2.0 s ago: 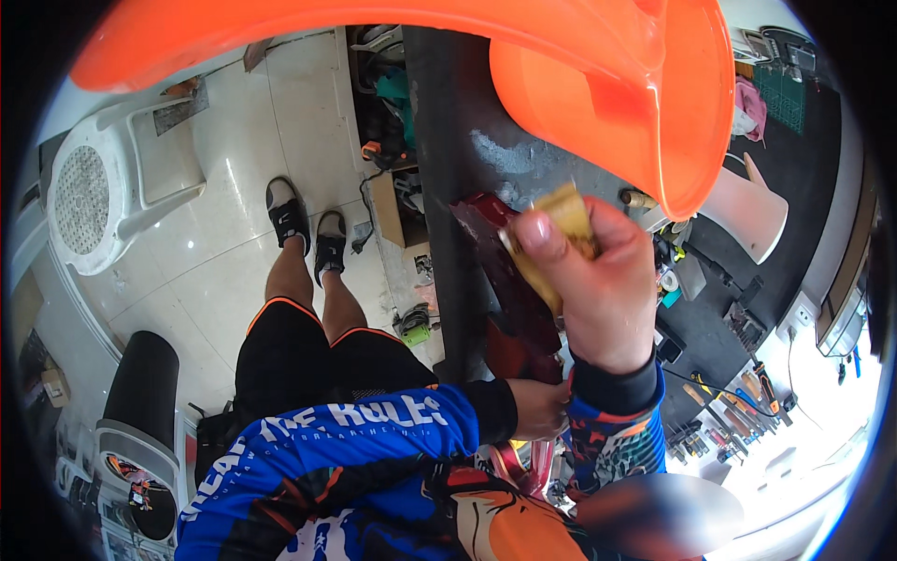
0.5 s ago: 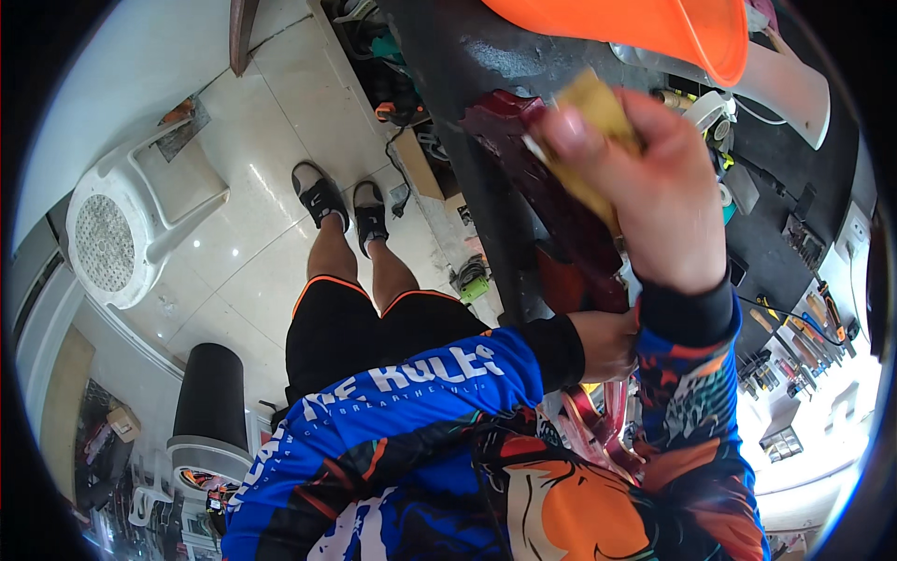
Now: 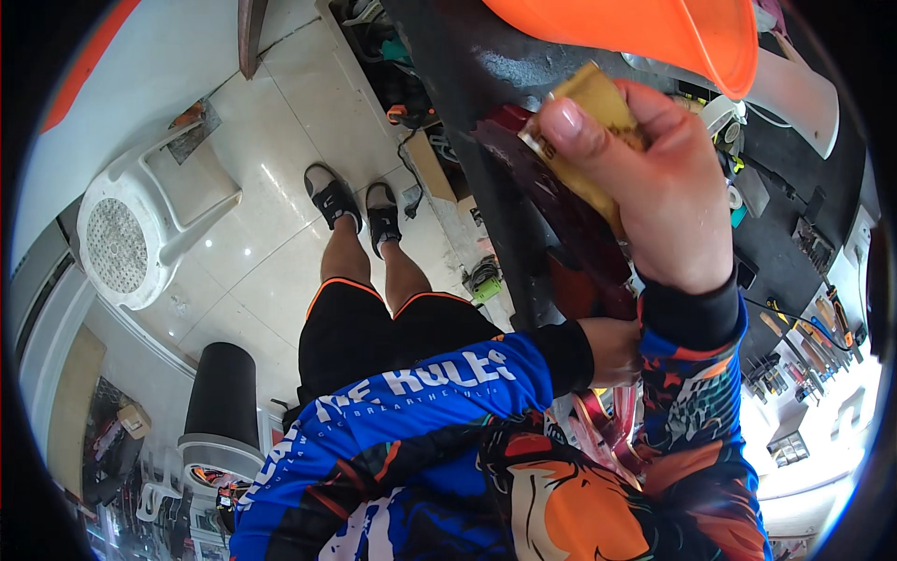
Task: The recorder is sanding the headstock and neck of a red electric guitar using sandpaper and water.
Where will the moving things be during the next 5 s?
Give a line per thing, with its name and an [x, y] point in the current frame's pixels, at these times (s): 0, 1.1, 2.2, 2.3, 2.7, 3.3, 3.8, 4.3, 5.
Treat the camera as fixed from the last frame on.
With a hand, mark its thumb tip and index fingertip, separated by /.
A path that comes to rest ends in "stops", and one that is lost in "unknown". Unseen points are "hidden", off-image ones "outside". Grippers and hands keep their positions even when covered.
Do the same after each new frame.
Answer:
yellow sandpaper block: [591, 123] [593, 136] [593, 119] [608, 149] [609, 152] [610, 152] [589, 116] [612, 156] [609, 141]
left hand: [631, 362]/[630, 354] [632, 384]/[645, 377] [632, 356]/[629, 348] [624, 361]/[621, 352] [620, 367]/[630, 358] [618, 365]/[634, 355] [630, 361]/[635, 350] stops
right hand: [560, 145]/[567, 151] [552, 147]/[561, 159] [564, 148]/[564, 146] [562, 159]/[568, 161] [560, 157]/[565, 160] [564, 159]/[567, 162] [563, 152]/[561, 150] [573, 168]/[581, 178] [578, 165]/[585, 164]

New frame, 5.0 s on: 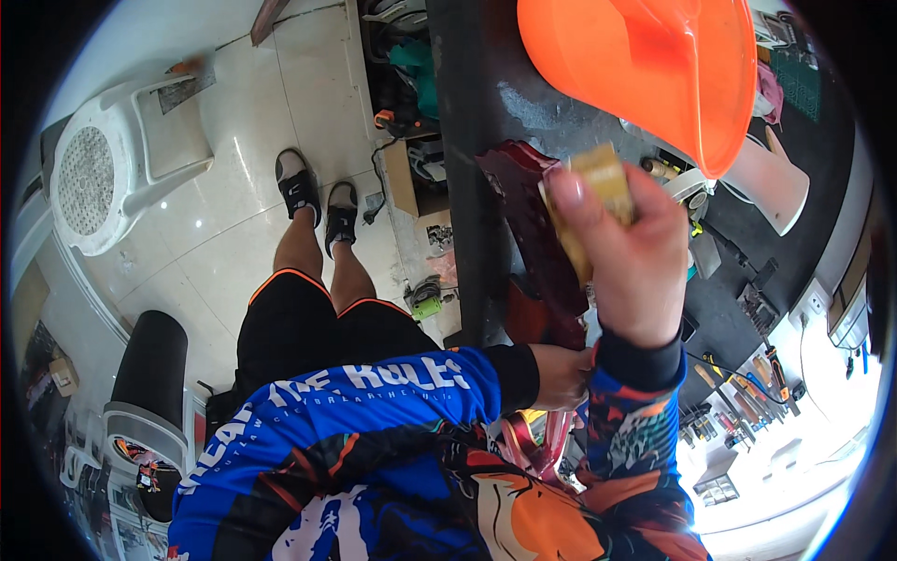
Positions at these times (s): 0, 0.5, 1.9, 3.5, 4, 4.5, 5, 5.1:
yellow sandpaper block: [594, 191] [593, 178] [602, 244] [598, 203] [590, 157] [598, 225] [593, 214] [583, 163]
right hand: [565, 206]/[566, 206] [565, 191]/[563, 196] [556, 211]/[565, 220] [564, 199]/[560, 193] [563, 189]/[561, 181] [558, 203]/[558, 202] [560, 212]/[559, 208] [562, 205]/[557, 199]

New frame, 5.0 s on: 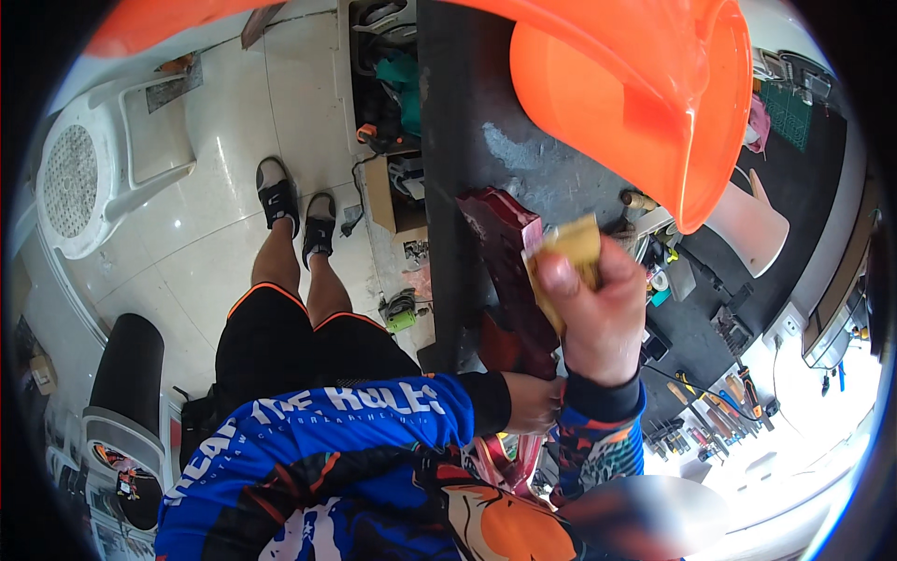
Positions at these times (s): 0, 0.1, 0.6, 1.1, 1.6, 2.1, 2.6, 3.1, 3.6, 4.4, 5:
yellow sandpaper block: [569, 255] [562, 205] [567, 244] [568, 259] [560, 207] [567, 263] [564, 260] [554, 201] [569, 271] [561, 281] [561, 266]
red electric guitar: [527, 314] [526, 308] [517, 310] [518, 304] [519, 299] [516, 307] [514, 307] [513, 301] [515, 303] [500, 297] [504, 308]
left hand: [528, 416]/[537, 406] [541, 415]/[541, 406] [532, 412]/[540, 402] [531, 409]/[536, 401] [551, 405]/[568, 393] [526, 410]/[545, 401] [533, 407]/[540, 398] [535, 406]/[544, 398] [526, 405]/[550, 399] [519, 411]/[534, 403] [526, 395]/[527, 388]
right hand: [537, 255]/[536, 246] [539, 249]/[535, 238] [532, 244]/[533, 233] [533, 245]/[533, 242] [543, 246]/[536, 234] [533, 249]/[532, 238] [529, 247]/[531, 240] [531, 242]/[531, 232] [533, 241]/[537, 257] [528, 279]/[536, 272] [536, 262]/[534, 256]

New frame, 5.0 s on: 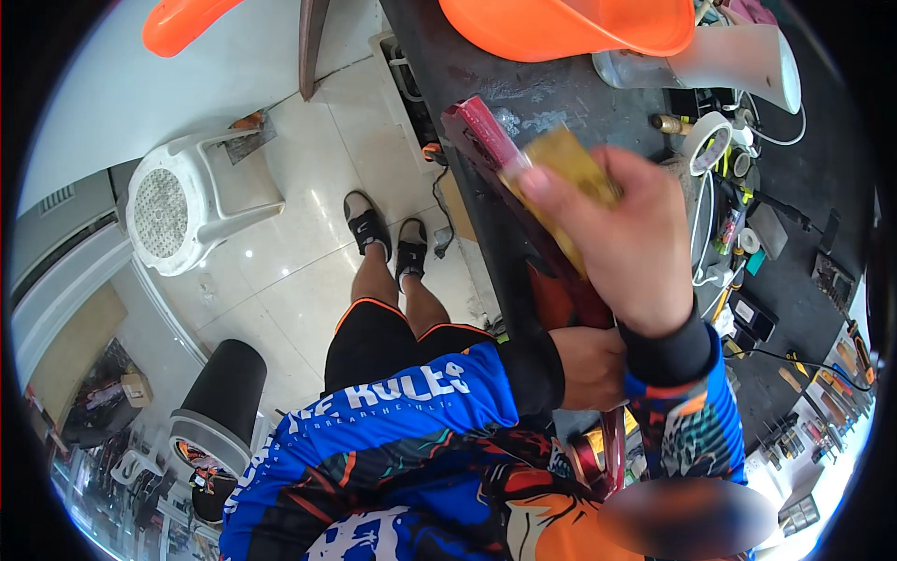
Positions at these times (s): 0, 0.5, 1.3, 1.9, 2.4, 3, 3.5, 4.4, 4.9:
yellow sandpaper block: [563, 171] [563, 171] [605, 237] [562, 170] [650, 249] [564, 169] [710, 294] [670, 455] [648, 501]
red electric guitar: [572, 280] [575, 279] [578, 293] [571, 287] [575, 281] [582, 290] [577, 288] [562, 290] [549, 307]
right hand: [513, 158]/[544, 178] [527, 182]/[557, 192] [561, 215]/[590, 242] [520, 168]/[555, 190] [618, 246]/[617, 238] [522, 174]/[555, 180] [696, 290]/[680, 276] [675, 458]/[677, 454] [658, 504]/[654, 500]

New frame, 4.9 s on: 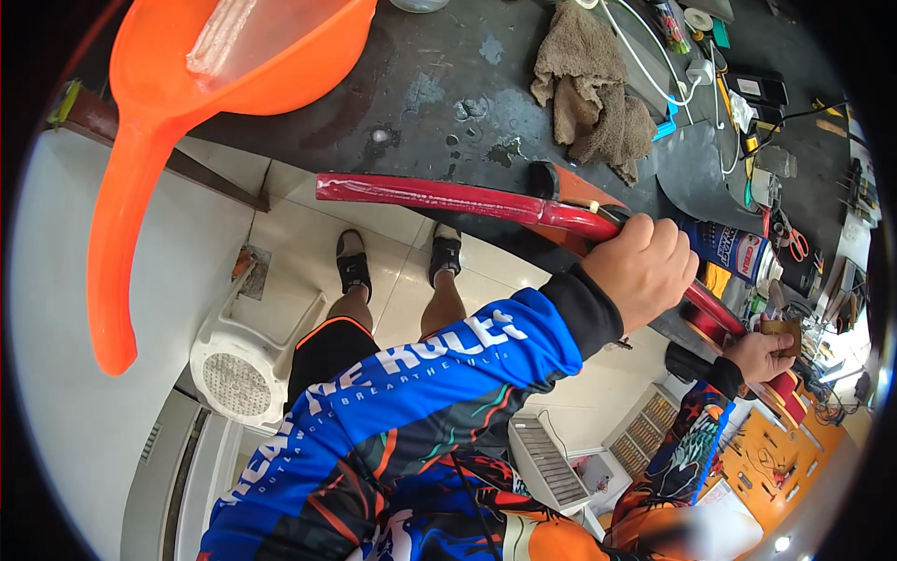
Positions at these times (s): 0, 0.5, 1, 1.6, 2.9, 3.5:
yellow sandpaper block: [781, 335] [783, 333] [784, 331] [785, 331] [579, 206] [454, 164]
red electric guitar: [577, 220] [602, 234] [624, 229] [633, 217] [555, 199] [427, 178]
left hand: [668, 262]/[658, 266] [676, 266]/[662, 269] [679, 266]/[667, 263] [685, 265]/[671, 260] [672, 274]/[667, 263] [680, 266]/[674, 259]
right hand: [791, 334]/[786, 330] [791, 331]/[787, 329] [792, 329]/[790, 327] [793, 331]/[794, 328] [531, 199]/[567, 210] [451, 185]/[502, 190]

